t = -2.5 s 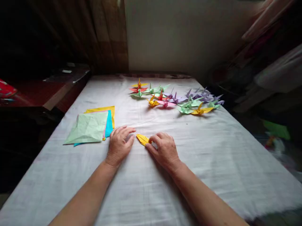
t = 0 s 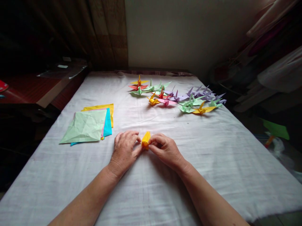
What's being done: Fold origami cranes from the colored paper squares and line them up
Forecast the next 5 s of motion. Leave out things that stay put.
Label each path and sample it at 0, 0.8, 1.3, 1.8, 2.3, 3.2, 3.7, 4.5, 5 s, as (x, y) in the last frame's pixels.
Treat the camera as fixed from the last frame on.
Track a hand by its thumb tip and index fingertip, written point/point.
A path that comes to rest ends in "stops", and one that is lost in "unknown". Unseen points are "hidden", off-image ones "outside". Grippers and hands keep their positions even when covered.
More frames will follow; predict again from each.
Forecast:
right hand: (149, 145)/(148, 145) (149, 149)/(145, 149) (149, 149)/(144, 149) (150, 141)/(149, 141) (148, 144)/(149, 138) (147, 148)/(149, 138) (150, 143)/(150, 134) (149, 142)/(150, 138) (147, 145)/(145, 142)

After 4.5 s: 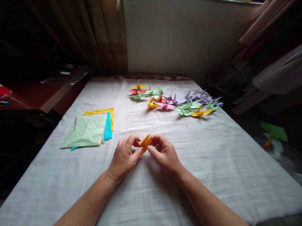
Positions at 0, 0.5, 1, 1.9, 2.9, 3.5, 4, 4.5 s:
yellow origami crane: (146, 143) (146, 143) (147, 143) (146, 139) (146, 144) (145, 145) (145, 145) (144, 149)
left hand: (142, 148)/(140, 144) (143, 148)/(142, 143) (142, 148)/(145, 144) (142, 147)/(147, 144) (140, 145)/(146, 143) (142, 147)/(143, 145) (147, 148)/(146, 147) (147, 148)/(144, 150)
right hand: (148, 146)/(149, 142) (147, 148)/(145, 146) (152, 148)/(148, 148) (150, 148)/(147, 140) (152, 147)/(146, 143) (147, 146)/(144, 146) (146, 147)/(145, 149) (146, 148)/(145, 151)

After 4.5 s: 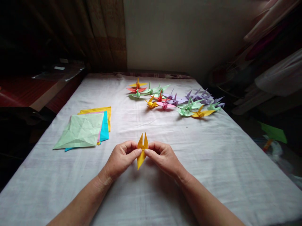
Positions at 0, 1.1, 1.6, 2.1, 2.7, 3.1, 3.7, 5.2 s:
yellow origami crane: (142, 151) (143, 152) (141, 152) (143, 150) (143, 153) (145, 153) (139, 157) (140, 156)
left hand: (145, 151)/(142, 152) (147, 152)/(143, 154) (146, 151)/(141, 155) (144, 148)/(142, 148) (147, 151)/(144, 151) (149, 152)/(145, 155) (149, 155)/(148, 154) (149, 153)/(148, 154)
right hand: (144, 151)/(144, 153) (145, 152)/(150, 159) (144, 152)/(148, 158) (152, 142)/(150, 137) (152, 149)/(152, 145) (151, 150)/(152, 147) (148, 151)/(149, 151) (150, 149)/(147, 151)

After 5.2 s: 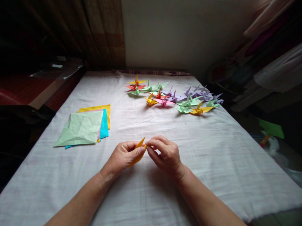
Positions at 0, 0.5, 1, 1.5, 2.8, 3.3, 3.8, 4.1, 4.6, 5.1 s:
yellow origami crane: (139, 152) (137, 153) (137, 152) (136, 152) (136, 156) (137, 156) (138, 154) (137, 156) (136, 158) (142, 146)
left hand: (148, 149)/(147, 150) (147, 146)/(146, 149) (146, 146)/(146, 147) (146, 146)/(145, 147) (144, 144)/(141, 147) (146, 146)/(143, 147) (146, 148)/(144, 148) (146, 147)/(145, 148) (147, 147)/(143, 151) (143, 144)/(141, 143)
right hand: (149, 145)/(146, 147) (148, 146)/(144, 146) (149, 146)/(144, 146) (148, 148)/(143, 149) (146, 150)/(144, 155) (144, 150)/(143, 154) (146, 146)/(145, 154) (146, 148)/(147, 158) (143, 151)/(144, 159) (149, 143)/(149, 149)

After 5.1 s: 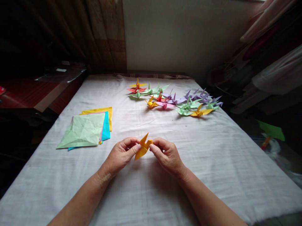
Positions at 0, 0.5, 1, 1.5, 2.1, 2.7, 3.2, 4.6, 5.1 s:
yellow origami crane: (143, 148) (146, 145) (141, 140) (144, 147) (144, 145) (144, 145) (144, 144) (142, 140) (141, 140)
left hand: (145, 145)/(143, 145) (145, 147)/(140, 146) (144, 145)/(141, 146) (146, 148)/(137, 156) (140, 144)/(130, 154) (140, 143)/(131, 152) (140, 143)/(133, 150) stops
right hand: (151, 145)/(150, 150) (152, 144)/(149, 147) (149, 149)/(147, 143) (150, 143)/(150, 132) (155, 142)/(154, 132) (157, 142)/(154, 132) (156, 140)/(153, 132) (148, 132)/(147, 133) (142, 142)/(141, 141)

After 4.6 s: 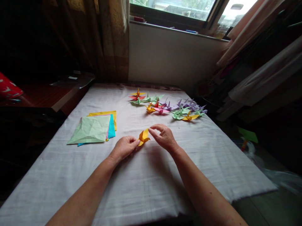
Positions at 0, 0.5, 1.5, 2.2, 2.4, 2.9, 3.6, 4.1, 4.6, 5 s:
yellow origami crane: (143, 137) (143, 137) (145, 134) (161, 117) (161, 117) (161, 117) (165, 122) (174, 118) (201, 121) (200, 120)
right hand: (148, 130)/(148, 132) (143, 140)/(142, 139) (151, 135)/(149, 136) (165, 118)/(165, 119) (164, 118)/(164, 119) (164, 117)/(165, 118) (168, 119)/(169, 122) (179, 121)/(178, 121) (205, 123)/(205, 123) (203, 122)/(205, 121)

